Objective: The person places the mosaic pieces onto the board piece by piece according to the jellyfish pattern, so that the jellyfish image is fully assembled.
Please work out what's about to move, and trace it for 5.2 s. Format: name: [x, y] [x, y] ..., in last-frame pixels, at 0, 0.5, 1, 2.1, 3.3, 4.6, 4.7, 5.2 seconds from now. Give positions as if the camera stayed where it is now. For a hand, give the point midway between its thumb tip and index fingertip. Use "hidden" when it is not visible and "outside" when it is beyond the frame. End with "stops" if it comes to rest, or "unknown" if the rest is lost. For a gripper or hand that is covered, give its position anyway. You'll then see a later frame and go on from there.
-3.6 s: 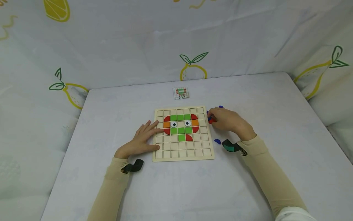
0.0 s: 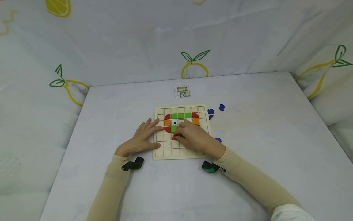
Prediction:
blue semicircle mosaic piece: [211, 117] [211, 117] [211, 117] [210, 118] [200, 118] [191, 144] stops
right hand: [179, 138] [192, 121] [212, 111] [216, 119] [203, 119] [192, 143] stops

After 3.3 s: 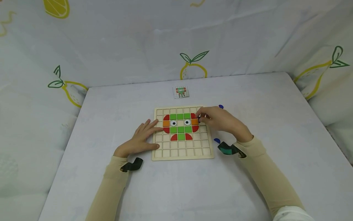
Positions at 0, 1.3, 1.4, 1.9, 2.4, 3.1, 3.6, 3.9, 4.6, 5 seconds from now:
blue semicircle mosaic piece: [199, 119] [190, 144] stops
blue semicircle mosaic piece: [211, 111] [211, 111] [211, 111] [211, 111] [211, 111] [211, 111] [211, 111] [211, 111] [206, 111] [199, 120]
right hand: [202, 120] [191, 143] [191, 144] [191, 144] [194, 133] [216, 108] [216, 112] [217, 112] [209, 113] [203, 124]

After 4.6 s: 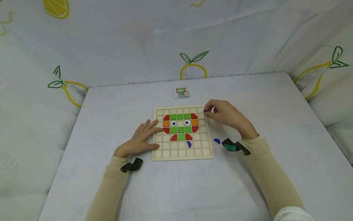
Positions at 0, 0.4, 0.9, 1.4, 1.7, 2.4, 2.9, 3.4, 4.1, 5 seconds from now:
blue semicircle mosaic piece: [206, 111] [199, 120] [192, 134] [192, 148] [192, 152] stops
right hand: [209, 114] [203, 124] [197, 136] [196, 148] [196, 152] [196, 153] [197, 133] [211, 107] [225, 105] [225, 108]

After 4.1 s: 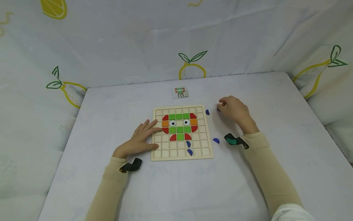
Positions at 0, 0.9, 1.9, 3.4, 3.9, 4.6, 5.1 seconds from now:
blue semicircle mosaic piece: [220, 107] [219, 107] [195, 115] [181, 145] stops
right hand: [224, 104] [224, 108] [199, 116] [185, 144] [185, 146] [197, 122] [213, 106]

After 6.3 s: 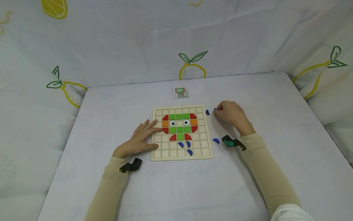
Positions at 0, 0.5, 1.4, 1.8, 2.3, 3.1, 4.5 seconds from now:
blue semicircle mosaic piece: [216, 110] [211, 105] [206, 106] [199, 111] [189, 124] [182, 150] [182, 153]
right hand: [221, 112] [217, 107] [210, 105] [202, 112] [192, 124] [183, 149] [185, 141]

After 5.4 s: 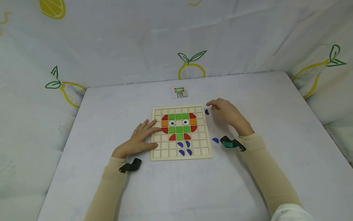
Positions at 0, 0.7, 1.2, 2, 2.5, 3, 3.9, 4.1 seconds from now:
blue semicircle mosaic piece: [207, 112] [208, 111] [209, 108] [193, 116] [184, 125] [176, 137] [172, 144] [172, 145]
right hand: [215, 106] [212, 112] [212, 110] [196, 114] [188, 125] [180, 138] [177, 145] [177, 144]

